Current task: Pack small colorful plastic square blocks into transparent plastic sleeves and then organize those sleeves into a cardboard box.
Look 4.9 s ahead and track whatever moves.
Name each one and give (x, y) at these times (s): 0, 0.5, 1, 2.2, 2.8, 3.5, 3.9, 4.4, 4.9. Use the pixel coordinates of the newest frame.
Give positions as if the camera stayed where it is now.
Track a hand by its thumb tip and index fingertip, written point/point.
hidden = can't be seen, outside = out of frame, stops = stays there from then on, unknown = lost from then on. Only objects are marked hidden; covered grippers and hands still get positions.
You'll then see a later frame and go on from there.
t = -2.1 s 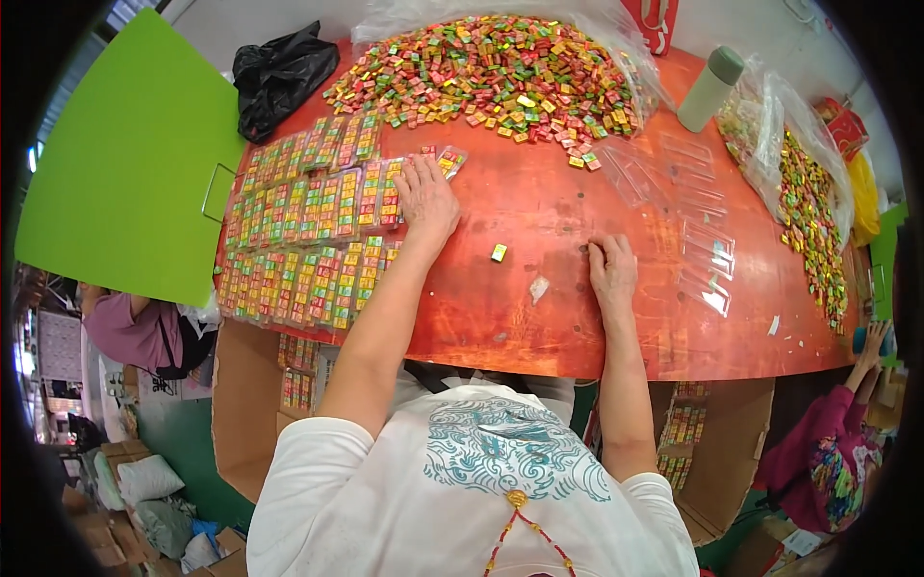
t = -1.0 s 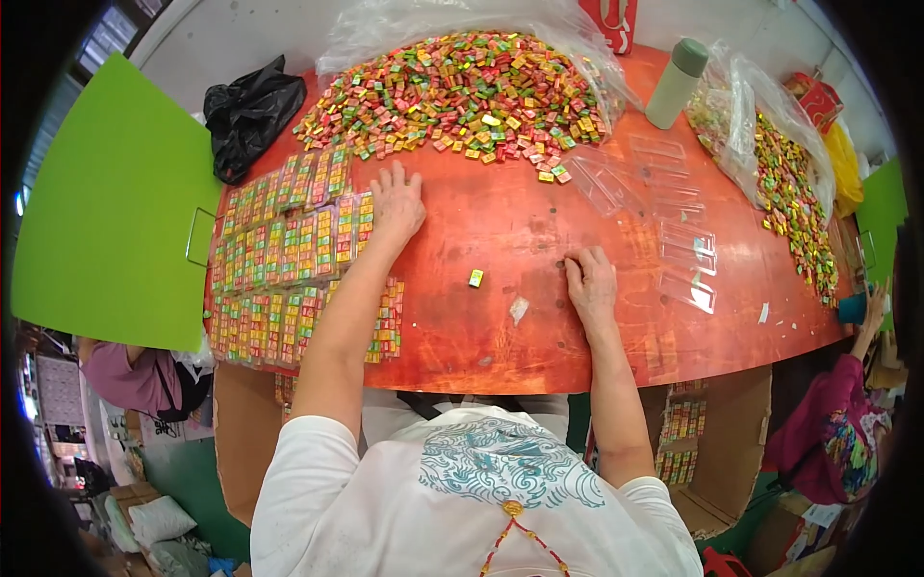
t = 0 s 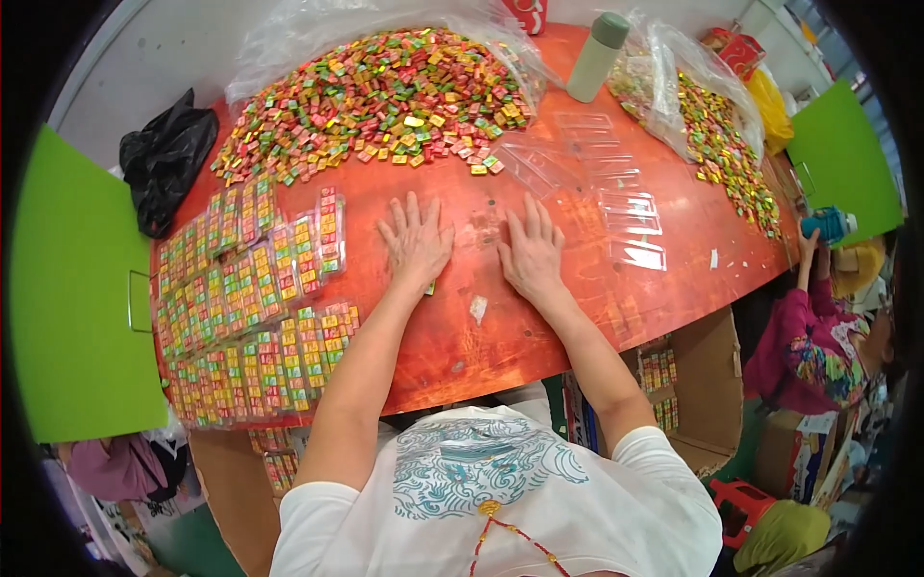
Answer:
clear plastic sleeve: (524, 170) (519, 192) (437, 214) (473, 306) (546, 311) (546, 311) (546, 311) hidden hidden
green and yellow block: hidden hidden hidden (468, 257) (473, 258) (473, 289) stops
red square block: hidden hidden hidden (432, 250) (432, 250) (420, 284) (427, 285) stops
left hand: (452, 228)/(433, 198) (451, 224)/(434, 195) (437, 215)/(415, 189) (413, 302)/(413, 283) (427, 254)/(423, 243) (406, 286)/(409, 267) (431, 296)/(435, 267) (430, 282)/(429, 261) (423, 249)/(418, 236)
right hand: (503, 243)/(512, 208) (507, 226)/(511, 204) (448, 175)/(452, 150) (487, 304)/(484, 286) (472, 272)/(476, 257) (471, 293)/(480, 280) (467, 291)/(466, 274) (472, 283)/(473, 267) (476, 251)/(481, 239)

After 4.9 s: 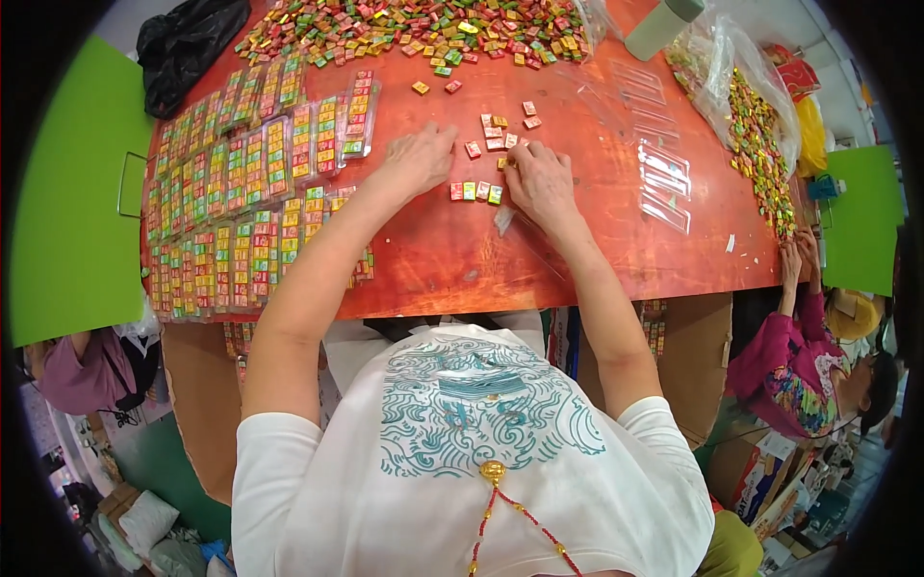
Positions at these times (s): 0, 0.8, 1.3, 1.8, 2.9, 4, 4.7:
green and yellow block: (469, 190) (469, 190) (469, 190) (469, 190) hidden hidden (529, 234)
pink square block: (482, 190) (482, 190) (482, 190) (482, 190) hidden hidden (539, 239)
green and yellow block: (495, 195) (495, 195) (495, 194) (495, 194) (486, 189) (543, 250) (548, 244)
red square block: (456, 190) (456, 190) (456, 190) (456, 190) hidden hidden (517, 228)
yellow square block: (502, 163) hidden hidden (507, 198) (507, 193) (555, 256) (562, 251)
red and pink block: (472, 149) (442, 186) (441, 190) (440, 195) hidden hidden (511, 223)
left hand: (450, 152)/(447, 138) (426, 176)/(430, 163) (420, 182)/(426, 164) (421, 198)/(425, 177) (471, 199)/(481, 180) (521, 283)/(539, 227) (500, 242)/(517, 192)
right hand: (506, 164)/(513, 154) (512, 187)/(512, 172) (473, 175)/(477, 160) (495, 203)/(497, 171) (502, 197)/(501, 182) (559, 264)/(563, 257) (573, 254)/(574, 244)

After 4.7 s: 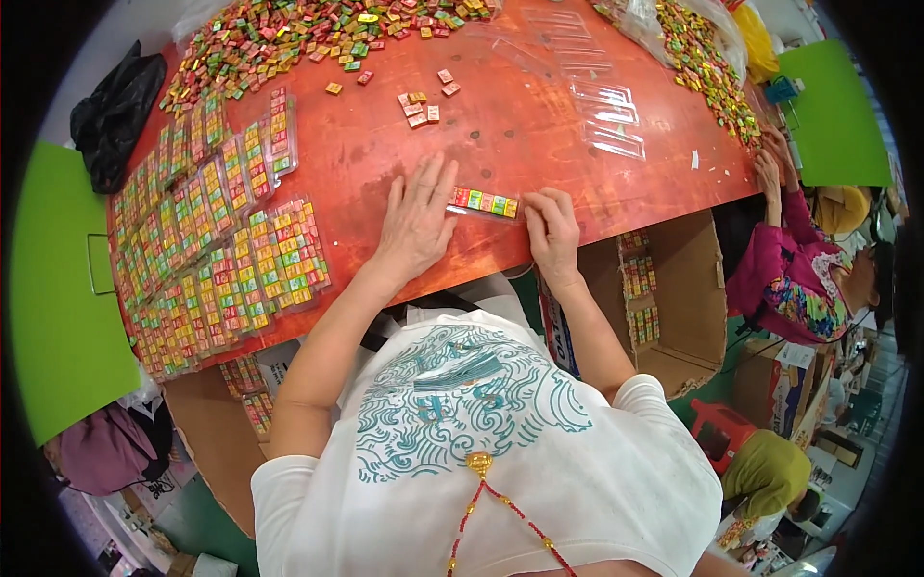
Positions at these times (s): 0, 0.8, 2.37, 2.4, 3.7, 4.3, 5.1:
clear plastic sleeve: (484, 203) (398, 191) (306, 172) (294, 158) hidden hidden hidden
green and yellow block: (500, 206) (402, 184) hidden hidden hidden hidden hidden
yellow square block: (511, 209) (406, 172) hidden hidden hidden hidden hidden
stack of filled clear sleeves: hidden hidden (309, 248) (309, 248) (312, 249) (344, 293) (326, 388)
left hand: (449, 217)/(451, 162) (399, 221)/(381, 182) (389, 331)/(365, 288) (389, 335)/(368, 291) (349, 349)/(345, 321) (339, 328)/(332, 310) (318, 390)/(308, 367)
right hand: (526, 210)/(525, 199) (477, 189)/(468, 173) (298, 131)/(287, 121) (289, 127)/(279, 118) (293, 192)/(305, 179) (320, 265)/(320, 239) (313, 359)/(286, 342)

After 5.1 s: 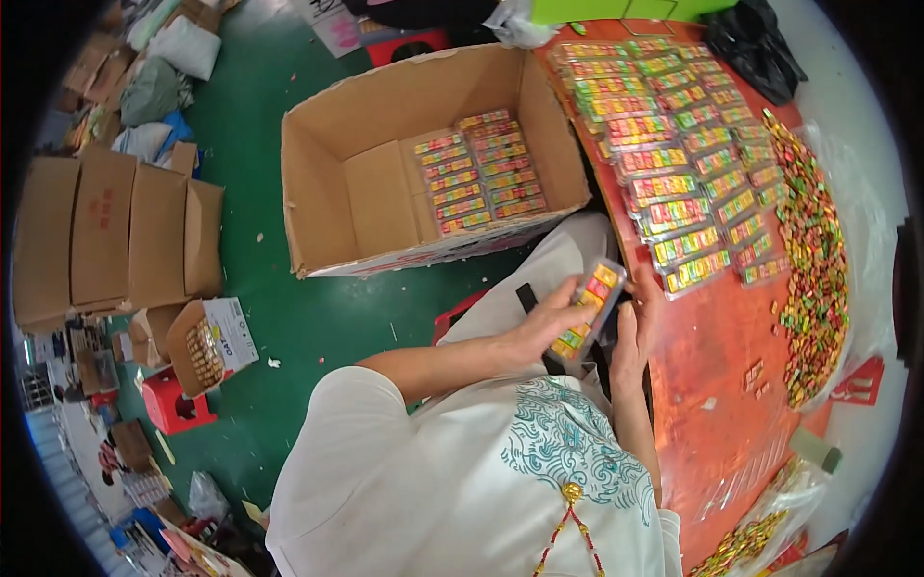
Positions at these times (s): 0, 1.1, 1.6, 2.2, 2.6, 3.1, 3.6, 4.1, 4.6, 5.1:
stack of filled clear sleeves: (586, 309) (418, 253) (425, 242) (416, 246) stops
stack of filled clear sleeves: (697, 271) (697, 271) (697, 271) (697, 271) (693, 269) (680, 287) (626, 320) (515, 229) (403, 237) (415, 245)
left hand: (592, 304)/(595, 282) (423, 263)/(439, 255) (437, 256)/(443, 243) (444, 182)/(454, 160) (586, 317)/(603, 299) (631, 298)/(628, 278) (611, 324)/(616, 306) (513, 239)/(526, 215) (396, 237)/(404, 232) (408, 241)/(416, 232)
right hand: (624, 305)/(638, 275) (655, 359)/(672, 343) (651, 367)/(672, 350) (729, 286)/(736, 289) (713, 264)/(730, 268) (697, 272)/(721, 270) (644, 301)/(676, 286) (624, 312)/(646, 279) (631, 317)/(644, 289) (627, 317)/(642, 291)

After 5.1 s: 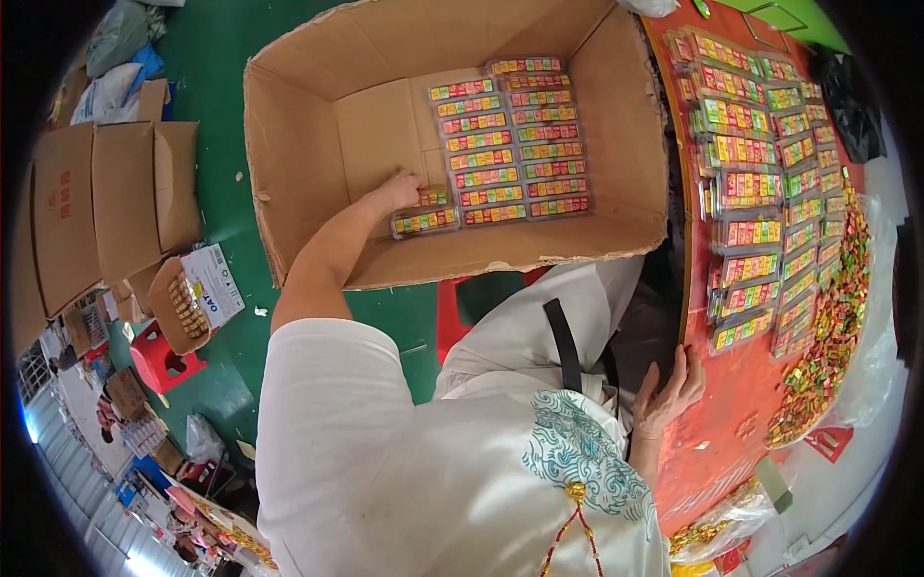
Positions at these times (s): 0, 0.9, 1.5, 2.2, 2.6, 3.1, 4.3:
stack of filled clear sleeves: (742, 330) (742, 330) (732, 337) (666, 384) (577, 314) (404, 176) (418, 187)
left hand: (412, 197)/(422, 185) (419, 134)/(434, 109) (673, 332)/(672, 312) (658, 374)/(662, 341) (556, 312)/(575, 268) (400, 184)/(405, 167) (392, 152)/(394, 130)
right hand: (659, 365)/(683, 346) (742, 358)/(756, 352) (744, 313)/(754, 310) (693, 342)/(708, 326) (647, 330)/(672, 296) (639, 333)/(652, 306) (713, 340)/(726, 323)

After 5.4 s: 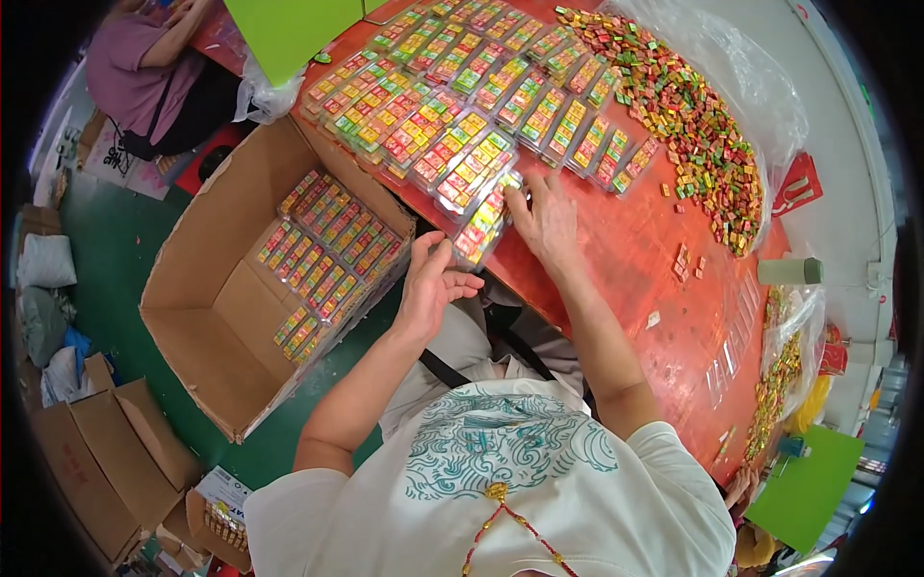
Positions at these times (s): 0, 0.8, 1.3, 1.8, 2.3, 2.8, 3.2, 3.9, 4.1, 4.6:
stack of filled clear sleeves: (487, 221) (367, 320) (269, 303) (287, 312) (291, 306) (279, 309) (279, 309) hidden hidden hidden
stack of filled clear sleeves: (474, 173) (474, 173) (474, 173) (474, 173) (474, 173) (474, 173) (473, 173) (454, 212) (448, 239) (454, 251)
left hand: (447, 245)/(449, 237) (376, 313)/(388, 288) (277, 303)/(270, 296) (298, 317)/(293, 306) (295, 306)/(292, 296) (279, 295)/(264, 276) (415, 234)/(420, 218) (429, 219)/(432, 221) (452, 234)/(435, 223) (463, 251)/(443, 227)
right hand: (511, 193)/(525, 189) (388, 281)/(384, 233) (447, 289)/(438, 252) (448, 314)/(436, 288) (444, 322)/(433, 297) (480, 230)/(478, 209) (507, 159)/(518, 148) (478, 172)/(489, 167) (463, 199)/(469, 188) (451, 143)/(453, 114)

